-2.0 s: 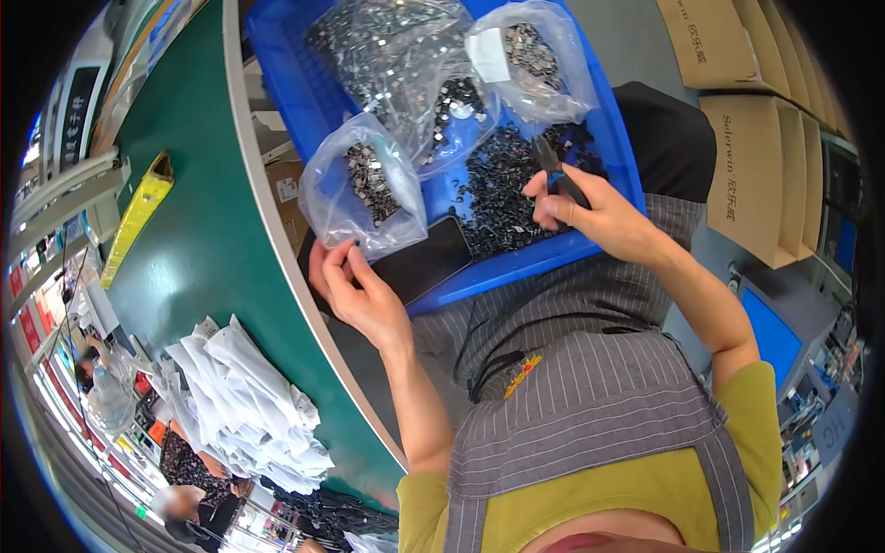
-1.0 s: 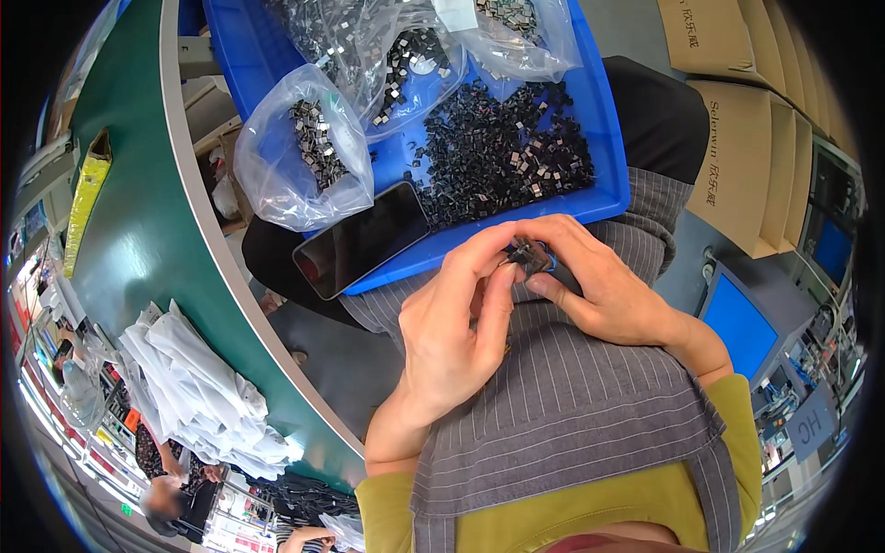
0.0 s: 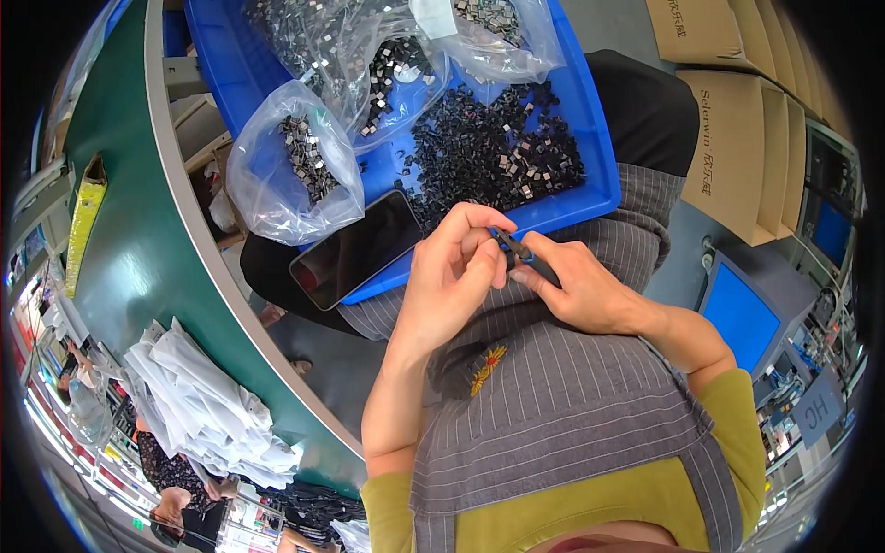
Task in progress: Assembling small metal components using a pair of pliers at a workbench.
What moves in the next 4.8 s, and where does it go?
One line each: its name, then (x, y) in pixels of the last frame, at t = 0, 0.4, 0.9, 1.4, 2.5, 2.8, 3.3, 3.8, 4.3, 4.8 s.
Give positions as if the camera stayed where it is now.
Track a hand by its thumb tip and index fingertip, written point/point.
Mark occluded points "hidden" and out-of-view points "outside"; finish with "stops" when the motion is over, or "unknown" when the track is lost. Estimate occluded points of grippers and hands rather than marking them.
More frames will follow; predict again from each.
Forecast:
black and blue cutting pliers: (524, 254) (529, 261) (530, 279) (534, 276) (536, 276) (534, 273) (537, 263) (551, 261) (545, 266) (541, 267)
small metal and black component: (495, 241) (478, 249) (492, 269) (497, 260) (502, 264) (496, 261) (503, 264) (483, 260) (487, 266) (492, 264)
left hand: (492, 242)/(507, 223) (471, 247)/(464, 201) (481, 269)/(475, 232) (483, 261)/(476, 243) (491, 265)/(490, 258) (483, 253)/(499, 226) (484, 270)/(494, 226) (462, 273)/(473, 233) (456, 273)/(483, 241) (466, 271)/(488, 240)
right hand: (516, 272)/(522, 254) (521, 286)/(519, 279) (530, 306)/(528, 283) (532, 305)/(529, 278) (532, 306)/(532, 285) (530, 295)/(532, 269) (537, 294)/(528, 261) (569, 247)/(542, 199) (562, 252)/(535, 213) (540, 282)/(524, 244)

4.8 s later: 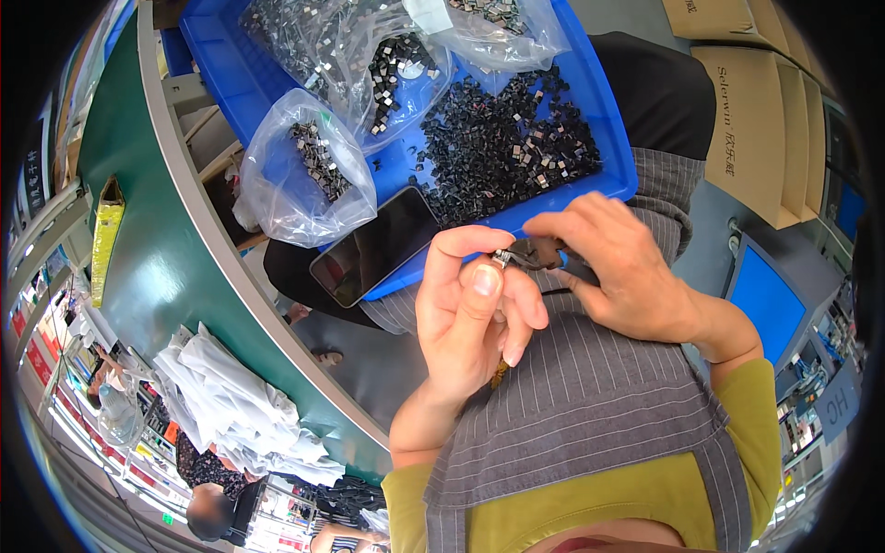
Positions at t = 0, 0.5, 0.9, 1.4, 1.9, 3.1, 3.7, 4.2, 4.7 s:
left hand: (473, 265)/(496, 232) (469, 266)/(498, 233) (464, 267)/(498, 232) (495, 280)/(494, 233) (505, 275)/(500, 231) (502, 276)/(496, 234) (497, 276)/(493, 237) (500, 268)/(496, 236) (494, 272)/(494, 239)
right hand: (556, 271)/(536, 233) (566, 238)/(543, 199) (543, 295)/(530, 259) (591, 247)/(552, 202) (592, 244)/(560, 207) (568, 246)/(575, 235) (575, 289)/(566, 258) (573, 245)/(580, 234) (573, 293)/(566, 260)

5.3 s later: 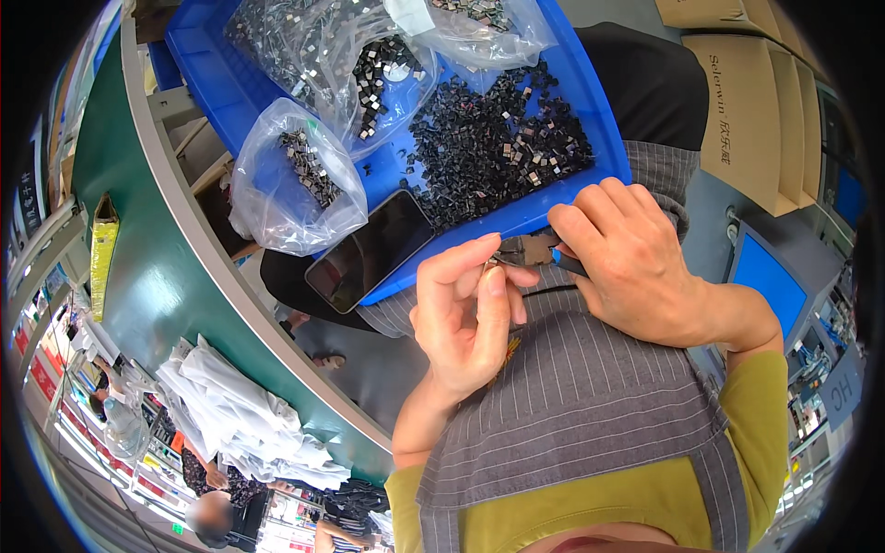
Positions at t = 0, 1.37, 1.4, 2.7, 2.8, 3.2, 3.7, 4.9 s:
black and blue cutting pliers: (553, 254) (558, 264) (558, 264) (555, 254) (555, 254) (553, 269) (551, 274) (555, 254)
small metal and black component: (492, 263) (498, 258) (498, 258) (491, 260) (493, 260) (492, 262) (500, 267) (510, 237)
left hand: (493, 266)/(486, 231) (490, 272)/(489, 227) (490, 272)/(489, 226) (491, 267)/(483, 228) (491, 266)/(483, 227) (487, 269)/(472, 203) (501, 269)/(476, 189) (498, 238)/(499, 230)
right hand: (564, 240)/(574, 232) (567, 282)/(557, 245) (567, 282)/(557, 245) (582, 251)/(558, 211) (582, 249)/(559, 214) (559, 285)/(554, 257) (553, 308)/(537, 273) (550, 283)/(554, 269)

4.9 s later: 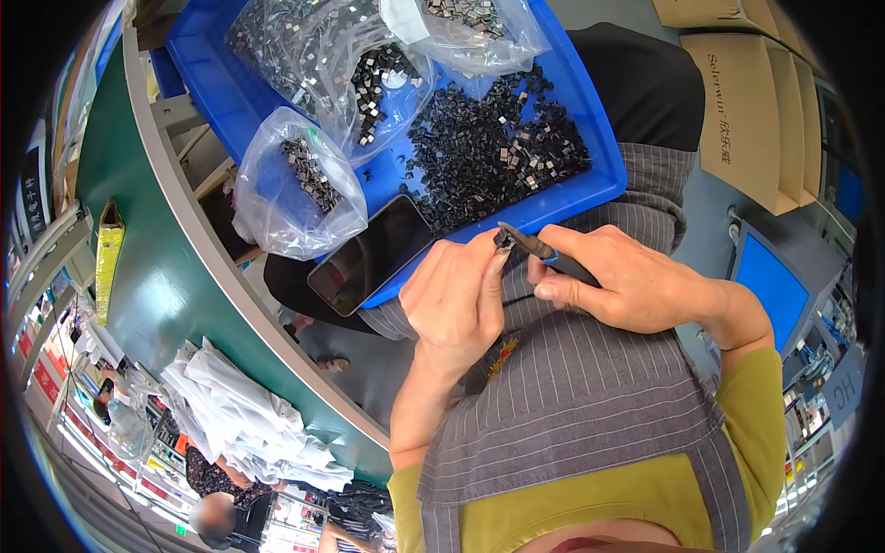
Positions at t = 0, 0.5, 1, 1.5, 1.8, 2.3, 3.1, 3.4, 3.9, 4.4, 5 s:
black and blue cutting pliers: (549, 256) (552, 251) (563, 243) (578, 184) (572, 176) (566, 173) (537, 240) (534, 245) (541, 236) (543, 234) (532, 253)
small metal and black component: (503, 241) (505, 237) (508, 249) (439, 221) (321, 175) hidden hidden hidden hidden hidden hidden
left hand: (492, 242)/(493, 233) (496, 246)/(493, 239) (495, 251)/(489, 248) (429, 230)/(412, 221) (341, 174)/(328, 165) (393, 112)/(379, 108) (490, 249)/(474, 215) (487, 253)/(474, 216) (491, 242)/(481, 197) (498, 224)/(510, 192) (475, 242)/(465, 205)
right hand: (544, 285)/(548, 271) (544, 285)/(529, 265) (550, 272)/(545, 261) (555, 208)/(546, 196) (551, 196)/(545, 187) (549, 194)/(542, 186) (533, 257)/(516, 214) (529, 267)/(507, 218) (531, 257)/(522, 219) (531, 254)/(534, 230) (528, 277)/(523, 258)

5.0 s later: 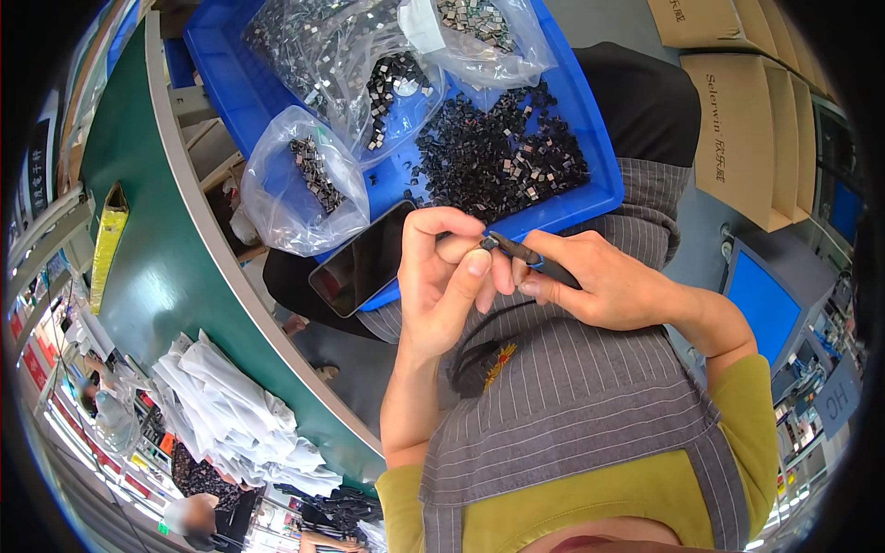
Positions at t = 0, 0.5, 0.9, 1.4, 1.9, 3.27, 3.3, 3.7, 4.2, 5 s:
black and blue cutting pliers: (532, 260) (540, 257) (538, 262) (541, 262) (545, 263) (555, 251) (554, 251) (553, 256) (552, 257) (545, 266)
small metal and black component: (488, 242) (495, 246) (498, 247) (501, 246) (503, 247) (488, 245) (487, 245) (488, 252) (494, 256) (492, 260)
left hand: (480, 245)/(472, 209) (478, 245)/(470, 232) (487, 250)/(476, 234) (492, 250)/(480, 237) (498, 251)/(494, 244) (474, 255)/(475, 220) (473, 256)/(474, 221) (476, 264)/(472, 228) (487, 268)/(479, 233) (487, 269)/(479, 238)
right hand: (528, 283)/(523, 265) (535, 282)/(533, 259) (533, 288)/(534, 260) (539, 294)/(538, 267) (540, 292)/(543, 268) (568, 249)/(539, 203) (567, 246)/(541, 201) (576, 247)/(542, 195) (576, 249)/(545, 208) (564, 278)/(552, 249)

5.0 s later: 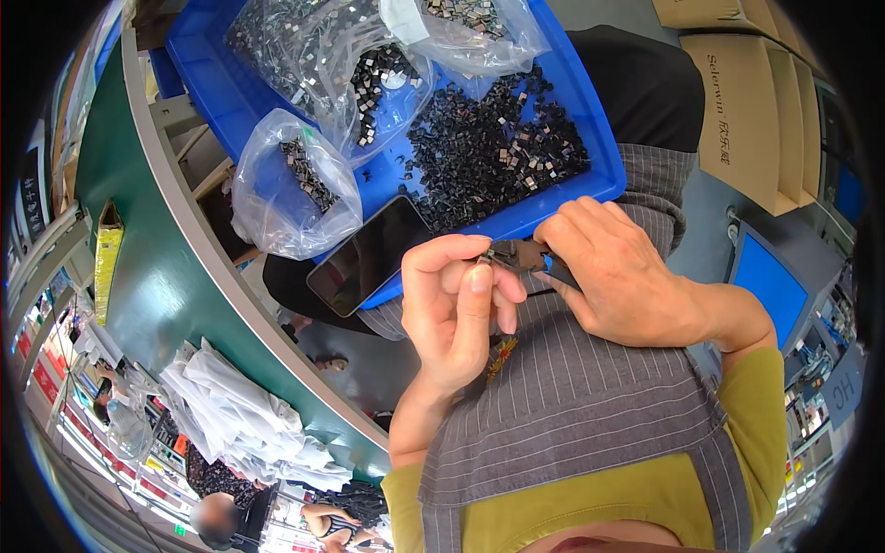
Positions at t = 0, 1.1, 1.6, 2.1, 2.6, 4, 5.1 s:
black and blue cutting pliers: (543, 260) (543, 257) (545, 260) (557, 255) (550, 260) (562, 253) (567, 247)
small metal and black component: (485, 259) (488, 257) (487, 256) (488, 258) (488, 264) (498, 261) (498, 273)
left hand: (480, 268)/(471, 236) (486, 267)/(474, 237) (463, 264)/(475, 235) (472, 264)/(478, 236) (477, 263)/(484, 236) (488, 248)/(518, 237) (481, 253)/(489, 227)
right hand: (564, 272)/(550, 243) (563, 251)/(560, 242) (548, 292)/(547, 255) (588, 240)/(556, 200) (573, 255)/(568, 245) (597, 230)/(573, 203) (562, 281)/(556, 248)

